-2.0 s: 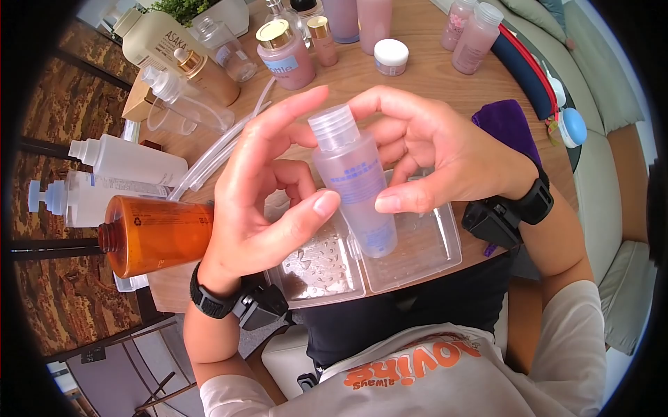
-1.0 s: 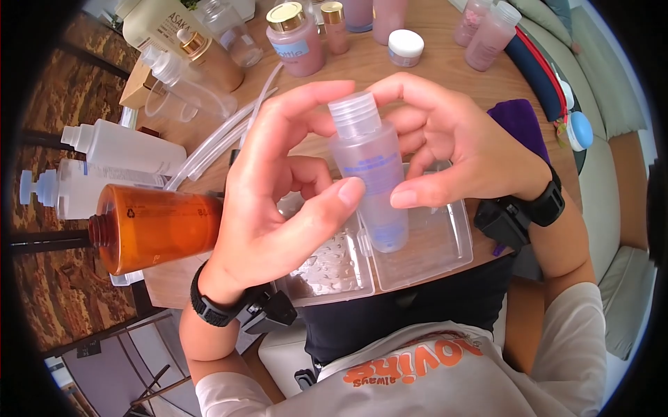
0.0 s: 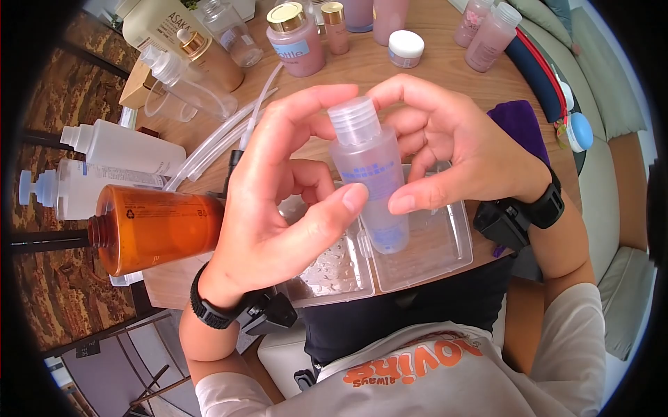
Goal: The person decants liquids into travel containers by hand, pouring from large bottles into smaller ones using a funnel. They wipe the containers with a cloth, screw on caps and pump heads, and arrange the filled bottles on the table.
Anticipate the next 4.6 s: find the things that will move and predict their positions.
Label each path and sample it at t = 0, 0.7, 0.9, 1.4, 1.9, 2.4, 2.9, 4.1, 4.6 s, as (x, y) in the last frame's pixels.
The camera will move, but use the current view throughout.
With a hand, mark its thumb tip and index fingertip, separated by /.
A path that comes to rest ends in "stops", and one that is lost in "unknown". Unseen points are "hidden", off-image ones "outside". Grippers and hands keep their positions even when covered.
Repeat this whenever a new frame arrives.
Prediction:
right hand: (394, 211)/(353, 117) (394, 206)/(353, 113) (394, 206)/(353, 115) (396, 207)/(352, 115) (396, 206)/(352, 117) (394, 209)/(356, 119) (395, 210)/(356, 119) (406, 204)/(352, 112) (405, 205)/(352, 115)

